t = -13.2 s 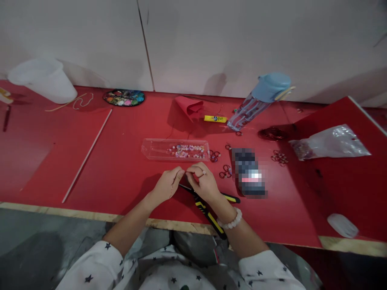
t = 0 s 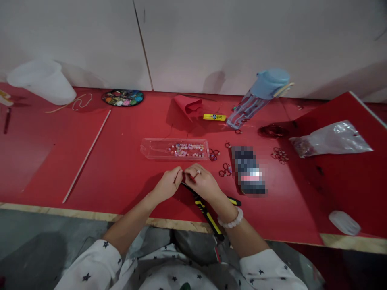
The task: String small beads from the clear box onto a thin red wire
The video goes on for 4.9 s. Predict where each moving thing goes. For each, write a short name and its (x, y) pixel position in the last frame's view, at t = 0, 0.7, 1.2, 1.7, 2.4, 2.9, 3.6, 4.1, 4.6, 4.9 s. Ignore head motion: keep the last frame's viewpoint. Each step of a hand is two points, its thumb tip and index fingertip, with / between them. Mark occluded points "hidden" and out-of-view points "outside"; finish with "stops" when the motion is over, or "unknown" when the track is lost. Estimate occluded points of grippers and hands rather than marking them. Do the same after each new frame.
thin red cord with beads: (183, 172) (183, 176) (200, 169) (206, 165) (208, 175) (205, 190) (206, 187) (211, 184) (214, 191) (215, 193)
left hand: (182, 171)/(179, 179) (179, 176)/(183, 181) (199, 171)/(195, 187) (206, 165)/(194, 187) (206, 174)/(198, 189) (208, 195)/(197, 196) (200, 172)/(186, 199) (218, 177)/(193, 205) (220, 187)/(194, 213) (219, 186)/(192, 209)
right hand: (186, 173)/(183, 178) (188, 176)/(186, 178) (202, 167)/(201, 174) (208, 166)/(209, 170) (214, 180)/(210, 178) (198, 199)/(207, 194) (209, 182)/(206, 176) (206, 187)/(219, 191) (210, 193)/(222, 201) (211, 195)/(225, 205)

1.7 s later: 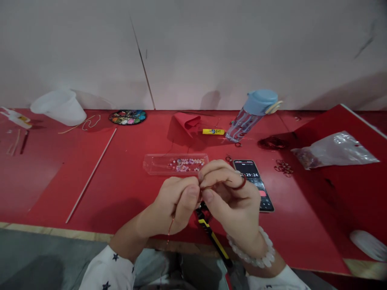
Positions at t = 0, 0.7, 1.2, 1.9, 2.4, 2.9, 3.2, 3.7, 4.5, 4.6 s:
thin red cord with beads: (200, 186) (202, 197) (199, 212) (199, 209) (204, 205) (207, 213) (209, 214) (208, 207) stops
left hand: (199, 187)/(190, 208) (198, 197)/(195, 209) (200, 217)/(193, 217) (193, 195)/(183, 221) (207, 200)/(189, 227) (210, 209)/(190, 235) (210, 209)/(189, 231) (203, 197)/(192, 220) (203, 212)/(194, 223) (202, 206)/(195, 221)
right hand: (202, 187)/(201, 192) (208, 201)/(200, 201) (194, 220)/(199, 216) (203, 204)/(198, 199) (200, 208)/(210, 213) (204, 215)/(214, 223) (205, 216)/(216, 227) (208, 205)/(211, 211) (215, 194)/(220, 215) (217, 197)/(220, 213)

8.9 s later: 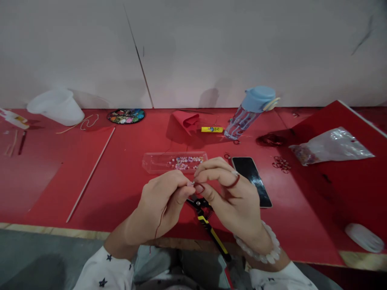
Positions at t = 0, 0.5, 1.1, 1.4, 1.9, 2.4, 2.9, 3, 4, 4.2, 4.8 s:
thin red cord with beads: (197, 186) (196, 184) (193, 178) (196, 178) (194, 179) (188, 195) (197, 197) (197, 192) (207, 207) (209, 207) (206, 198)
left hand: (192, 187)/(190, 196) (191, 184)/(190, 194) (193, 179)/(184, 198) (193, 180)/(187, 196) (189, 178)/(180, 198) (171, 175)/(179, 198) (191, 196)/(188, 210) (190, 192)/(185, 206) (202, 203)/(199, 220) (203, 210)/(206, 220) (201, 201)/(203, 200)
right hand: (195, 181)/(194, 187) (192, 184)/(193, 191) (200, 183)/(191, 190) (204, 182)/(197, 194) (200, 183)/(192, 193) (198, 194)/(191, 213) (205, 199)/(204, 201) (200, 195)/(203, 199) (203, 190)/(209, 198) (207, 189)/(211, 198) (219, 184)/(227, 185)

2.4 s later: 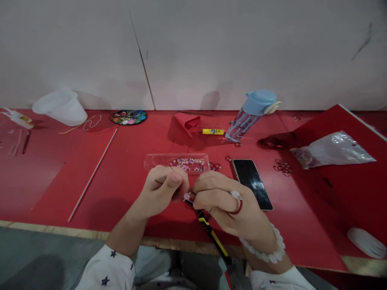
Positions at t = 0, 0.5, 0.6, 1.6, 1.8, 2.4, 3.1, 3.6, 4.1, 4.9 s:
thin red cord with beads: (190, 196) (199, 198) (199, 193) (209, 208) (211, 207) (208, 199) (203, 195) (200, 187) (199, 189) (200, 183)
left hand: (174, 176)/(182, 199) (193, 197)/(190, 210) (192, 193)/(187, 206) (204, 204)/(200, 220) (205, 211)/(208, 220) (203, 202)/(205, 201) (202, 196)/(204, 197) (194, 187)/(195, 188) (194, 184)/(195, 185) (192, 181)/(195, 188)
right hand: (200, 195)/(193, 214) (207, 199)/(206, 202) (203, 195)/(205, 200) (206, 191)/(210, 199) (209, 190)/(213, 199) (221, 185)/(228, 186) (210, 194)/(202, 194) (208, 184)/(200, 184) (204, 186)/(200, 196) (208, 189)/(208, 181)

